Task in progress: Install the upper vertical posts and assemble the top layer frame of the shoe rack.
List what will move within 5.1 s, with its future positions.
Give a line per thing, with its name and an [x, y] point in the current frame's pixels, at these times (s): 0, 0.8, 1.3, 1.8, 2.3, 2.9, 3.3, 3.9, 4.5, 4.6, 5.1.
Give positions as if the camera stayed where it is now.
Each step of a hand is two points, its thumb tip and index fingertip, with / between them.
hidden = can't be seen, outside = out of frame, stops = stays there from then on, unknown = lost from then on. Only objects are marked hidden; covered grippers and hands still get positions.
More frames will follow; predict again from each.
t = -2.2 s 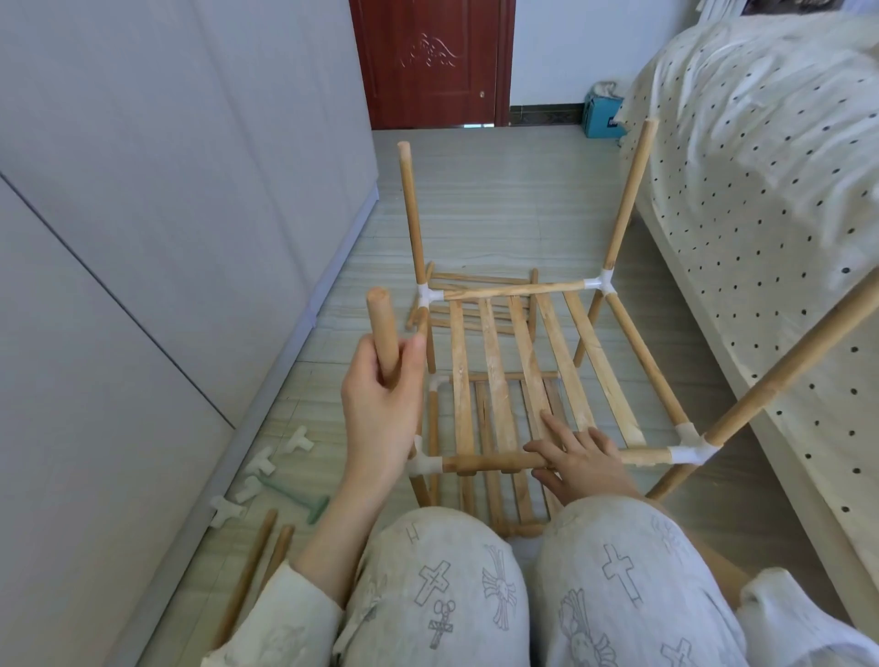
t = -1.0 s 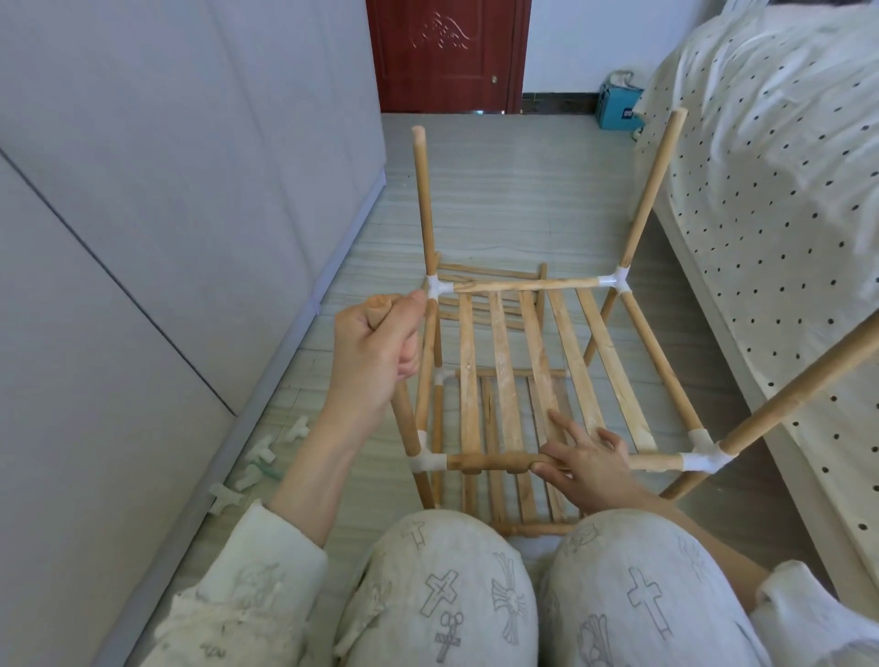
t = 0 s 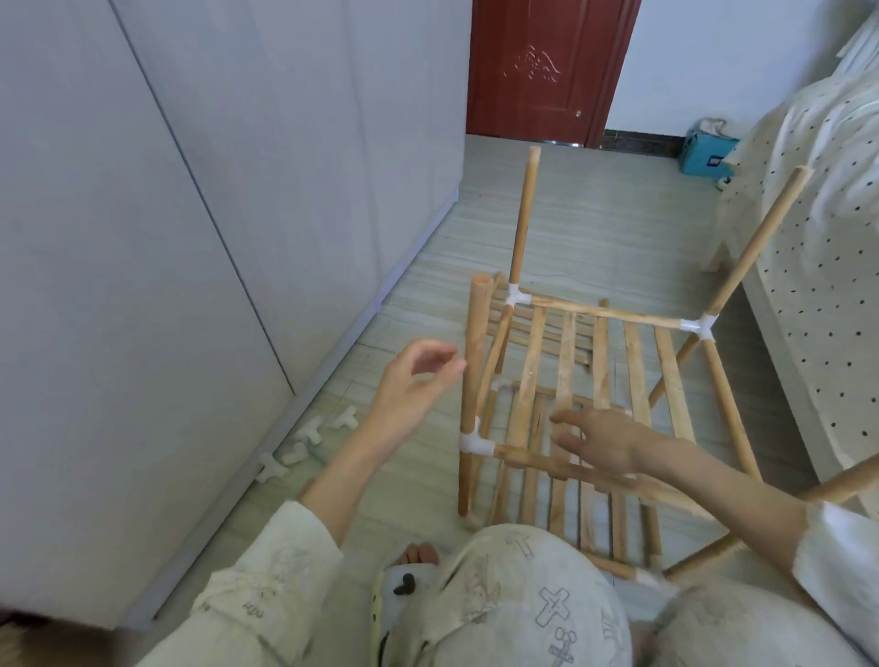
white plastic three-way connector: [294, 454] [314, 455] [324, 456] [401, 329] [518, 212] [499, 215] [498, 228] [497, 245] [499, 256] [500, 258] [482, 266]
left hand: [461, 361]/[461, 357] [305, 471]/[300, 438] [320, 455]/[317, 450] [388, 329]/[387, 322] [504, 247]/[487, 239] [495, 234]/[500, 193] [494, 252]/[497, 210] [500, 261]/[502, 229] [475, 233]/[522, 207] [478, 236]/[528, 211] [468, 240]/[501, 213]
right hand: [552, 433]/[547, 414] [489, 405]/[491, 385] [487, 409]/[483, 372] [515, 352]/[508, 369] [546, 228]/[527, 222] [521, 223]/[516, 221] [521, 240]/[516, 231] [516, 253]/[510, 253] [507, 263]/[498, 261] [507, 269]/[499, 264] [494, 272]/[486, 270]

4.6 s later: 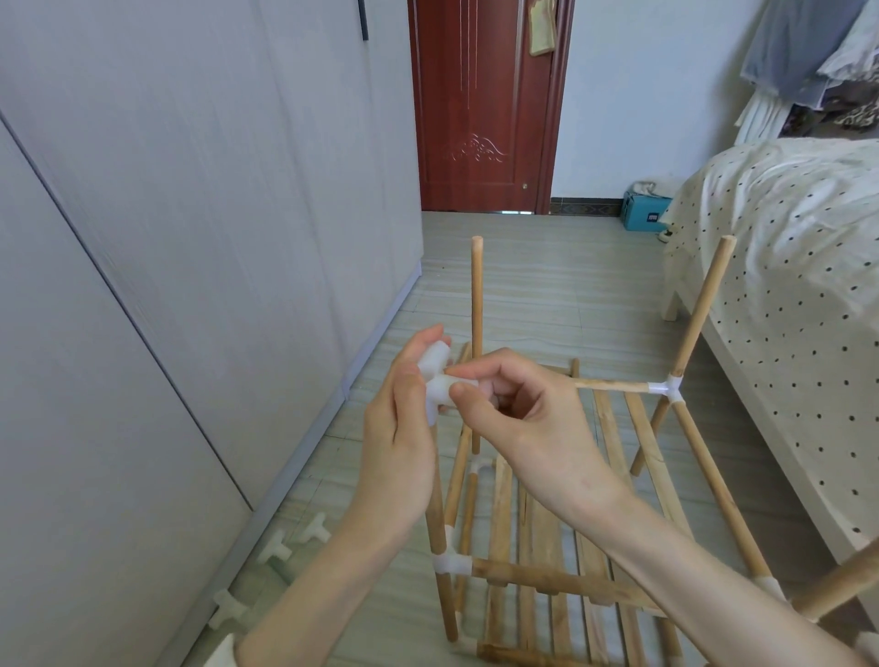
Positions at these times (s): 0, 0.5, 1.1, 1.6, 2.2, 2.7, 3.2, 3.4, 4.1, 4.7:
white plastic three-way connector: [438, 381] [422, 390] [430, 384] [434, 388] [409, 372] [423, 379] stops
wooden dowel rod: outside outside outside outside outside outside outside outside outside [301, 517]
left hand: [415, 355]/[462, 328] [404, 362]/[435, 331] [420, 351]/[440, 358] [432, 353]/[439, 358] [402, 340]/[413, 347] [418, 344]/[429, 344] [308, 478]/[325, 468] [272, 632]/[276, 621] outside [294, 460]/[305, 441]
right hand: [449, 390]/[439, 386] [435, 394]/[426, 393] [449, 380]/[422, 382] [453, 387]/[430, 379] [428, 374]/[400, 362] [441, 381]/[426, 365] [391, 565]/[406, 585] [398, 569]/[446, 575] [425, 569]/[426, 500] [434, 558]/[469, 586]

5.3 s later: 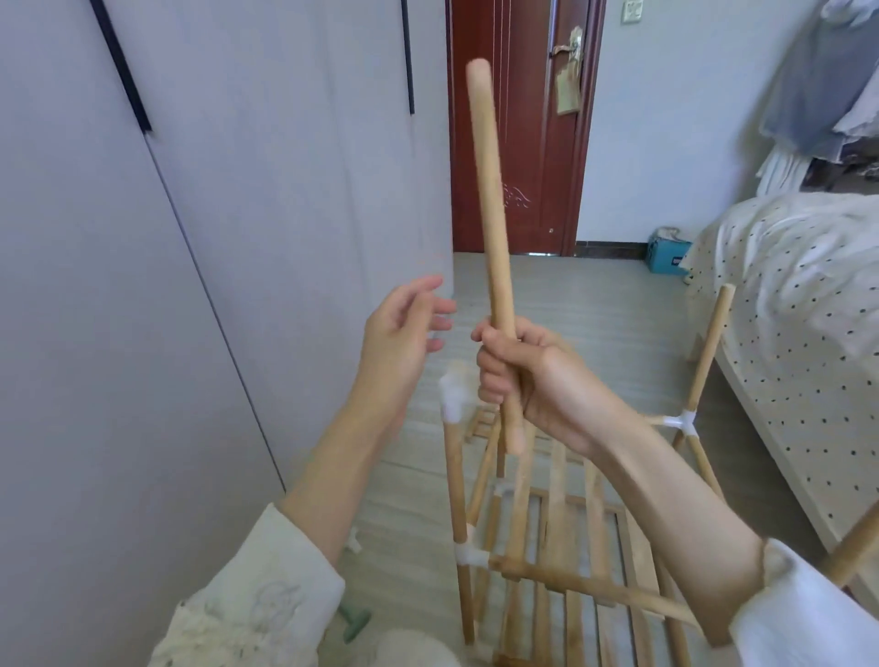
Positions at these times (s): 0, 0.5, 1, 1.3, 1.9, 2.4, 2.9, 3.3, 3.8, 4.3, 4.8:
wooden shoe rack frame: [577, 509] [577, 509] [577, 509] [577, 509] [595, 504] [617, 490] [650, 470] [634, 480] [619, 477] stops
wooden post rod: [456, 481] [456, 481] [456, 481] [456, 481] [456, 481] [736, 558] [873, 544] outside [860, 482] [844, 484] [846, 486]
white plastic three-way connector: [456, 392] [468, 389] [482, 391] [505, 404] [561, 425] [799, 454] [844, 424] [878, 401] outside outside outside
wooden dowel rod: [496, 254] [539, 280] [490, 310] [496, 316] [521, 339] [598, 362] [682, 374] [692, 387] [694, 384] [685, 384] [687, 384]
left hand: [423, 291]/[446, 279] [451, 360]/[465, 401] [478, 371]/[484, 409] [510, 402]/[506, 415] [579, 452]/[556, 424] [589, 463]/[601, 470] [542, 374]/[529, 344] [548, 393]/[545, 412] [573, 372]/[577, 376] [550, 381]/[570, 376] [553, 380]/[552, 387]
right hand: [476, 330]/[476, 339] [500, 289]/[499, 296] [464, 324]/[475, 325] [472, 338]/[484, 342] [521, 391]/[528, 404] [723, 429]/[658, 405] [810, 398]/[805, 389] [815, 396]/[809, 386] [871, 354]/outside outside/[866, 366] outside/[870, 366]

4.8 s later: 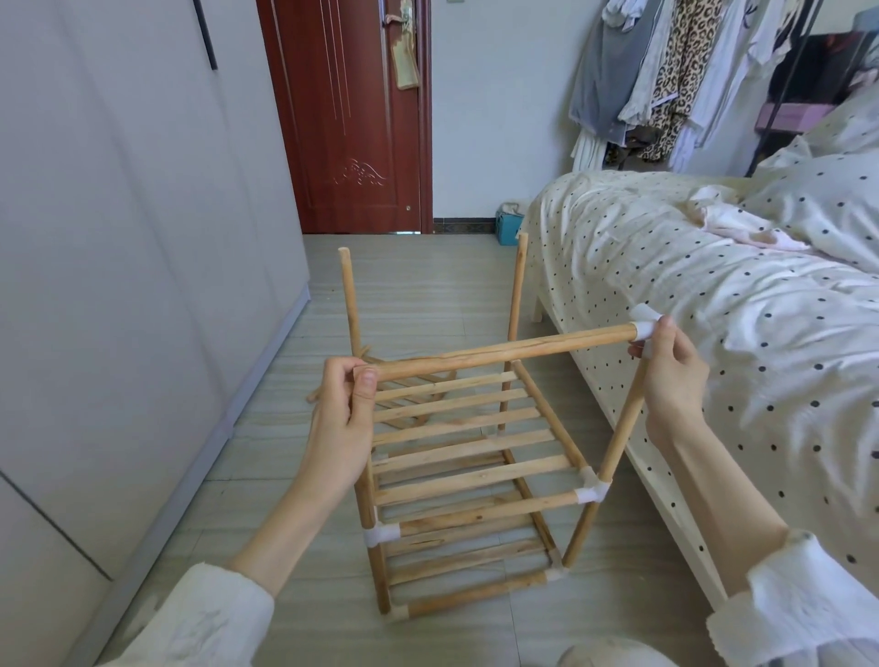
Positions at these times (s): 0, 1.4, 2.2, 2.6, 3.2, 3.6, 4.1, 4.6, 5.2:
wooden dowel rod: [504, 352] hidden hidden [544, 346] [544, 346] [524, 351] [528, 344] [534, 338] [540, 336]
white plastic three-way connector: outside outside [175, 583] [232, 405] [370, 353] [298, 350] [323, 357] [336, 353] [352, 355]
left hand: [368, 370]/[373, 377] outside [178, 588]/[179, 565] [248, 405]/[237, 367] [384, 368]/[383, 331] [319, 353]/[301, 317] [337, 366]/[332, 322] [345, 361]/[349, 322] [359, 363]/[364, 321]
right hand: [669, 317]/[636, 316] [290, 652]/[279, 623] [242, 574]/[240, 592] [265, 409]/[281, 400] [391, 351]/[390, 326] [381, 372]/[381, 357] [386, 352]/[384, 347] [395, 343]/[392, 335] [398, 347]/[397, 331]

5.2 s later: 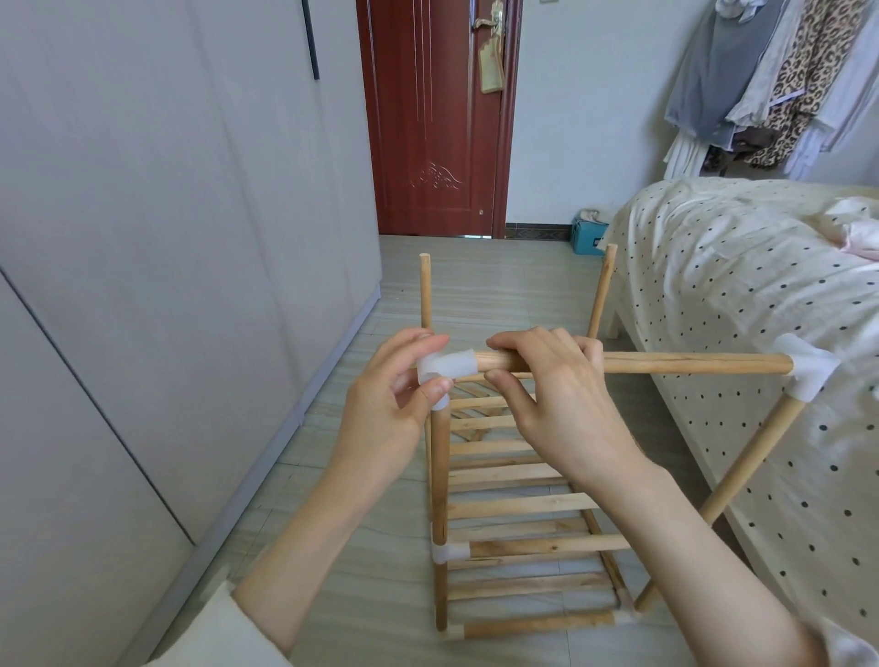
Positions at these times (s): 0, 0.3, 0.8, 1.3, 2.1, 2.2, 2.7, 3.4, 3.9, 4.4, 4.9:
wooden shoe rack frame: [522, 474] [522, 474] [522, 474] [522, 474] [541, 470] [539, 476] [536, 485] [521, 452] [525, 441] [539, 442] [545, 445]
wooden post rod: [750, 458] [750, 458] [750, 458] [750, 458] [759, 440] [754, 440] [739, 423] [711, 363] [692, 357] [677, 333] [621, 308]
white plastic three-way connector: [806, 366] [806, 366] [806, 366] [806, 366] [803, 363] [796, 359] [771, 342] [735, 288] [725, 268] [696, 259] [636, 240]
wooden dowel rod: [635, 362] [640, 363] [643, 362] [639, 366] [637, 372] [635, 374] [642, 377] [687, 338] [706, 326] [725, 311] [704, 282]
white plastic three-way connector: [444, 371] [455, 373] [465, 375] [457, 383] [457, 398] [456, 393] [480, 397] [613, 405] [676, 402] [768, 390] [821, 346]
left hand: [445, 377]/[456, 336] [460, 378]/[473, 332] [470, 380]/[480, 339] [435, 350]/[489, 385] [431, 348]/[438, 325] [436, 330]/[448, 312] [472, 348]/[501, 333] [556, 395]/[581, 360] [479, 375]/[510, 353] [439, 353]/[408, 313] [493, 398]/[511, 389]
right hand: [488, 366]/[485, 347] [494, 374]/[493, 355] [508, 378]/[499, 359] [482, 382]/[471, 366] [520, 391]/[562, 392] [525, 378]/[563, 392] [551, 382]/[572, 400] [683, 382]/[696, 369] [676, 380]/[669, 380] [788, 363]/[767, 351] [747, 441]/[730, 444]

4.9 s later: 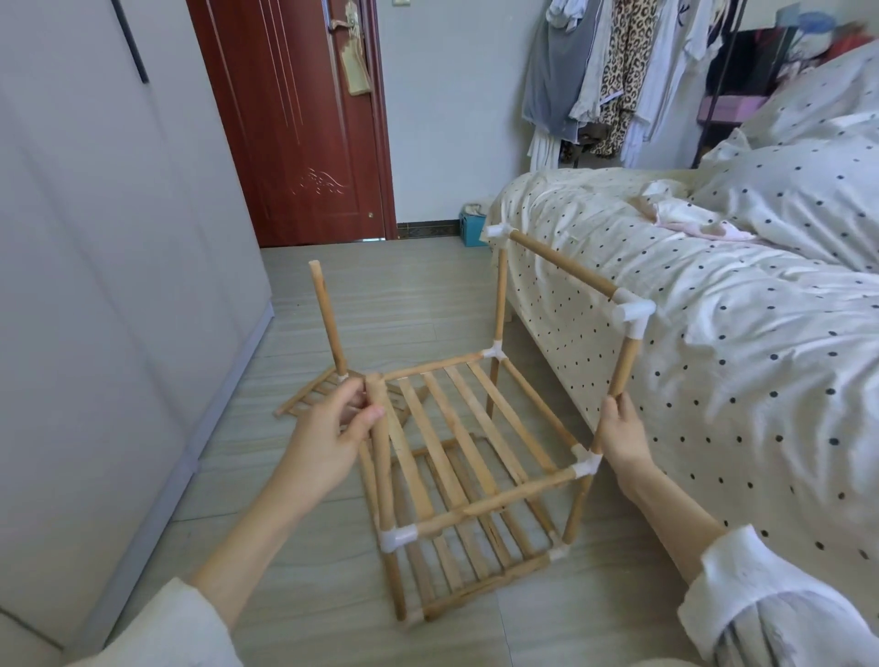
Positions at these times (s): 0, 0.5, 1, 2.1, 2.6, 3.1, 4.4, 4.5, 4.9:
wooden shoe rack frame: [460, 433] [488, 439] [488, 439] [488, 439] [488, 439] [488, 439] [470, 432] [462, 433] [432, 469]
wooden post rod: [500, 296] [491, 293] [491, 293] [491, 293] [491, 293] [491, 293] [496, 309] [513, 315] [582, 341]
white plastic three-way connector: [499, 232] [487, 234] [487, 234] [487, 234] [487, 234] [487, 234] [496, 230] [499, 232] [593, 264]
wooden dowel rod: [563, 263] [555, 244] [555, 244] [555, 244] [555, 244] [555, 244] [581, 272] [582, 277] [606, 329]
white plastic three-way connector: [632, 311] [634, 308] hidden hidden hidden hidden [632, 297] [633, 310] [597, 411]
slatted wooden shelf panel: [343, 402] [343, 402] [343, 402] [286, 418] [202, 418] outside [485, 220] [479, 230] [396, 277]
left hand: [377, 406]/[391, 394] [388, 458]/[395, 429] [237, 504]/[245, 480] [259, 514]/[255, 502] [234, 524]/[222, 503] [104, 436]/[90, 425] [415, 396]/[417, 400] [388, 390]/[392, 396] [293, 358]/[292, 349]
right hand: [604, 397]/[595, 402] [410, 521]/[407, 521] [268, 486]/[281, 466] [316, 455]/[326, 446] [261, 440]/[268, 442] [119, 319]/[121, 339] [531, 272]/[518, 271] [522, 278]/[510, 277] [455, 309]/[444, 306]

